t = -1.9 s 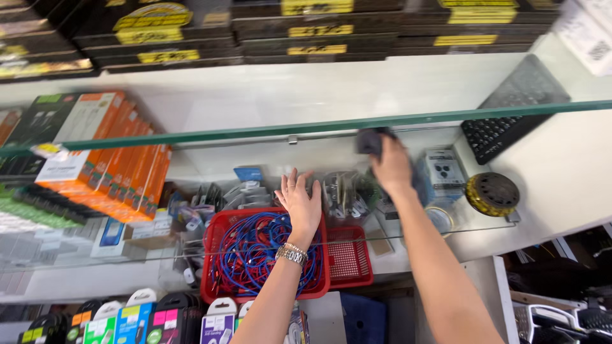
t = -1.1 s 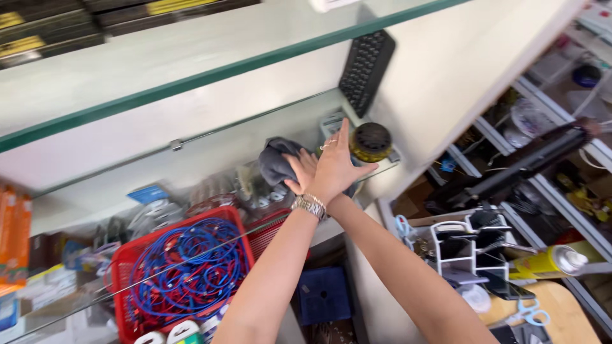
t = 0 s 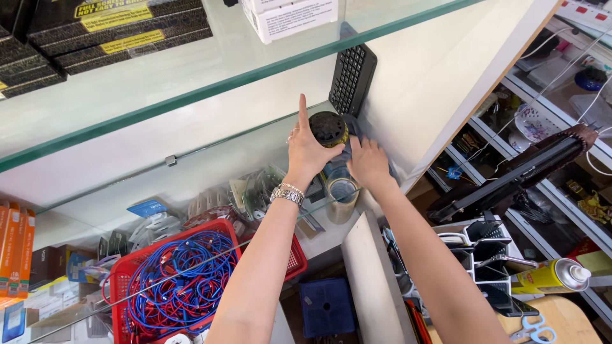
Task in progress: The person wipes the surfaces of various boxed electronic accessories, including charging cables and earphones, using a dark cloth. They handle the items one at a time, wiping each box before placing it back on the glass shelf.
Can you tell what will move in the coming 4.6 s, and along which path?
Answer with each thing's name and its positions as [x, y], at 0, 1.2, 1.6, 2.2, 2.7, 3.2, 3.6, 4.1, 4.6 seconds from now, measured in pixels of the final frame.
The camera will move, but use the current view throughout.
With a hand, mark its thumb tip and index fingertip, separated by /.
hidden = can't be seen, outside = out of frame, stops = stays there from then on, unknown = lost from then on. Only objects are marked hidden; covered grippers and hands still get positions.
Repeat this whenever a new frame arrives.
dark grey cloth: [348, 143] [317, 157] [311, 112] [284, 151] [250, 190] [169, 250] [226, 193] [226, 169] [173, 208]
round yellow tin with black lid: [327, 131] [347, 141] stops
left hand: [342, 148]/[297, 94] [296, 141]/[273, 127] [276, 162]/[267, 152] [235, 166]/[223, 157] [177, 226]/[174, 215] [125, 263]/[131, 252] [101, 276]/[107, 265] [100, 261]/[101, 252] [109, 251]/[80, 250]
right hand: [353, 162]/[357, 145] [300, 171]/[313, 146] [299, 124]/[320, 105] [260, 161]/[271, 136] [253, 211]/[259, 190] [162, 272]/[151, 247] [204, 203]/[223, 186] [204, 177]/[218, 160] [174, 227]/[176, 203]

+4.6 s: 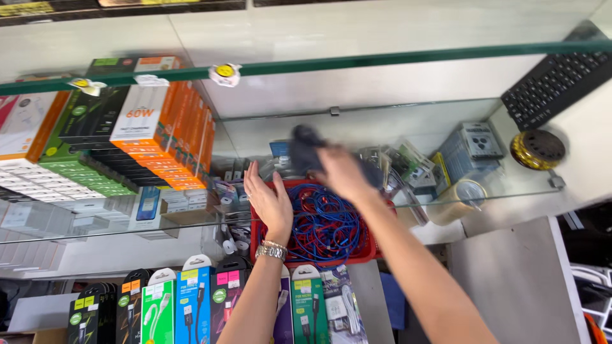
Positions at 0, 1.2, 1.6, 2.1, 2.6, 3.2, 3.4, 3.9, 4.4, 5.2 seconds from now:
dark grey cloth: [320, 158] [442, 121] [447, 157] [366, 162] [360, 156] [406, 163] [320, 187] [303, 274] outside outside
left hand: [277, 174]/[255, 163] [352, 161]/[332, 144] [350, 168]/[337, 154] [296, 186]/[284, 173] [248, 193]/[240, 180] [284, 203]/[283, 191] [291, 217]/[282, 198] [266, 304]/[259, 280] outside outside/[70, 338]
right hand: [316, 174]/[323, 154] [421, 118]/[438, 109] [420, 162]/[435, 152] [346, 167]/[360, 153] [336, 159]/[352, 155] [388, 175]/[412, 168] [322, 217]/[334, 199] [301, 282]/[299, 253] outside/[193, 330] outside/[134, 324]

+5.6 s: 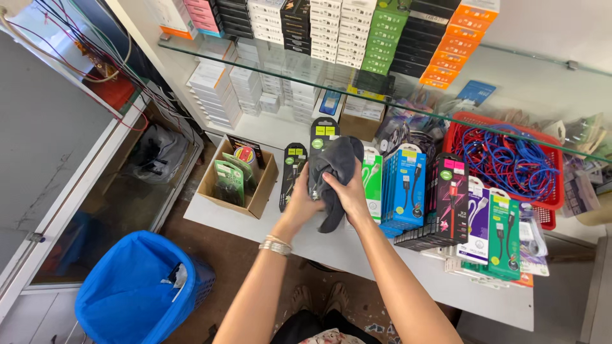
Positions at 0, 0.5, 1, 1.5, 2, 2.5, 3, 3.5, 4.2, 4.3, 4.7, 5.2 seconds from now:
dark grey cloth: [337, 174] [345, 161] [364, 142] [338, 165] [362, 184] [370, 194] [370, 194] [370, 194] [370, 194] [370, 194] [370, 191] [350, 181]
black cable box with green labels: [322, 148] [318, 169] [338, 163] [302, 142] [325, 163] [406, 153] [459, 112] [458, 74] [466, 78] stops
black cable box with green labels: [292, 174] [292, 174] [292, 174] [292, 174] [292, 174] [292, 174] [292, 174] [292, 174] [292, 174] [292, 174] [292, 174] [284, 151]
left hand: [326, 203]/[307, 164] [309, 166]/[313, 162] [332, 178]/[326, 171] [294, 145]/[300, 143] [316, 151]/[314, 142] [387, 169]/[389, 162] [444, 123]/[438, 120] [448, 109]/[443, 98] [432, 109]/[431, 104] [417, 118]/[417, 112] [323, 163]/[315, 151] [310, 188]/[280, 162]
right hand: [326, 173]/[345, 154] [337, 151]/[357, 137] [365, 139]/[373, 122] [341, 191]/[347, 163] [356, 192]/[371, 175] [413, 179]/[416, 167] [463, 125]/[477, 112] [453, 105]/[461, 85] [443, 111]/[452, 98] [423, 125]/[427, 113] [386, 178]/[402, 158] [361, 152]/[359, 148]

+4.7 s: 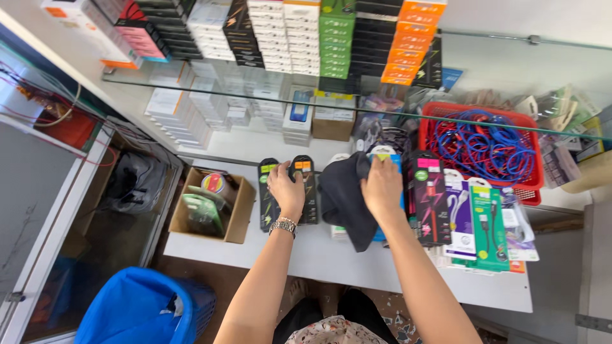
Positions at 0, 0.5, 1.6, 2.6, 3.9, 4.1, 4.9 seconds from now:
dark grey cloth: [348, 196] [323, 193] [314, 162] [354, 186] [372, 185] stops
black cable box with green labels: [269, 194] [275, 181] [290, 151] [305, 155] [432, 63] [428, 58] [435, 63]
left hand: [298, 173]/[288, 162] [289, 199]/[254, 177] [297, 160]/[298, 150] [298, 146]/[300, 137] [414, 96]/[408, 87] [408, 87]/[403, 87] [380, 108]/[374, 104]
right hand: [363, 180]/[376, 157] [331, 161]/[329, 155] [314, 147]/[319, 146] [336, 189]/[342, 181] [427, 94]/[441, 73] [422, 91]/[436, 66] [401, 110]/[418, 90]

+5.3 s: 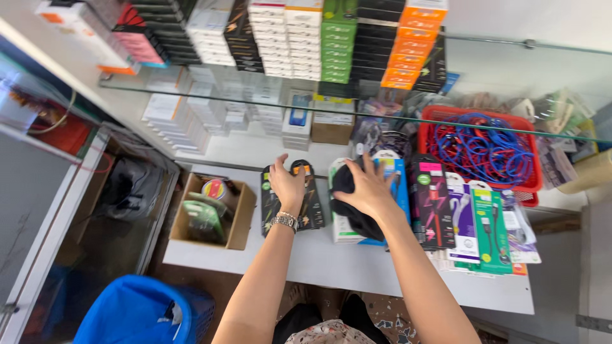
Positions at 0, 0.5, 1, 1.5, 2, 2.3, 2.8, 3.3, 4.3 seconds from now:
dark grey cloth: [354, 201] [341, 196] [286, 179] [323, 148] [334, 146] [299, 175] [348, 180] [359, 204] [381, 188]
black cable box with green labels: [271, 201] [271, 193] [287, 168] [304, 174] [306, 169] [272, 145] [307, 158] [334, 148] [441, 61]
left hand: [302, 169]/[285, 156] [288, 204]/[253, 189] [276, 164]/[286, 158] [310, 179]/[312, 163] [307, 178]/[308, 158] [272, 151]/[271, 141] [291, 152]/[296, 147] [324, 152]/[315, 131] [430, 95]/[421, 77]
right hand: [338, 198]/[348, 161] [349, 183]/[349, 166] [287, 185]/[304, 151] [320, 137]/[334, 125] [327, 137]/[346, 122] [302, 176]/[317, 148] [350, 165]/[371, 148] [368, 183]/[363, 170] [441, 93]/[448, 74]

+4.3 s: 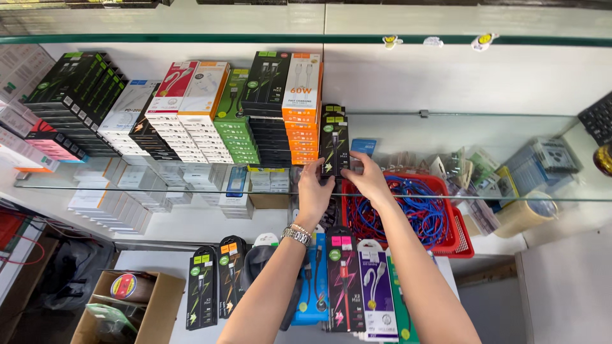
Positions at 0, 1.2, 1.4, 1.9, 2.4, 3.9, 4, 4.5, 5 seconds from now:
dark grey cloth: [268, 272] [268, 272] [268, 272] [264, 287] [235, 278] [255, 247] [239, 248] [243, 256] [275, 285]
black cable box with green labels: [201, 289] [201, 289] [201, 289] [206, 279] [191, 270] [194, 262] [186, 255] [220, 244] [214, 252]
left hand: [332, 176]/[322, 160] [297, 186]/[296, 186] [269, 210]/[271, 209] [220, 269]/[204, 263] [221, 279]/[183, 262] [216, 256]/[210, 233] [213, 252]/[208, 231] [208, 237]/[217, 233] [211, 238]/[214, 222]
right hand: [344, 172]/[351, 153] [311, 186]/[315, 172] [274, 236]/[279, 213] [287, 249]/[287, 241] [268, 241]/[270, 236] [257, 222]/[263, 213] [239, 235]/[249, 221] [247, 242]/[262, 225] [267, 277]/[282, 251]

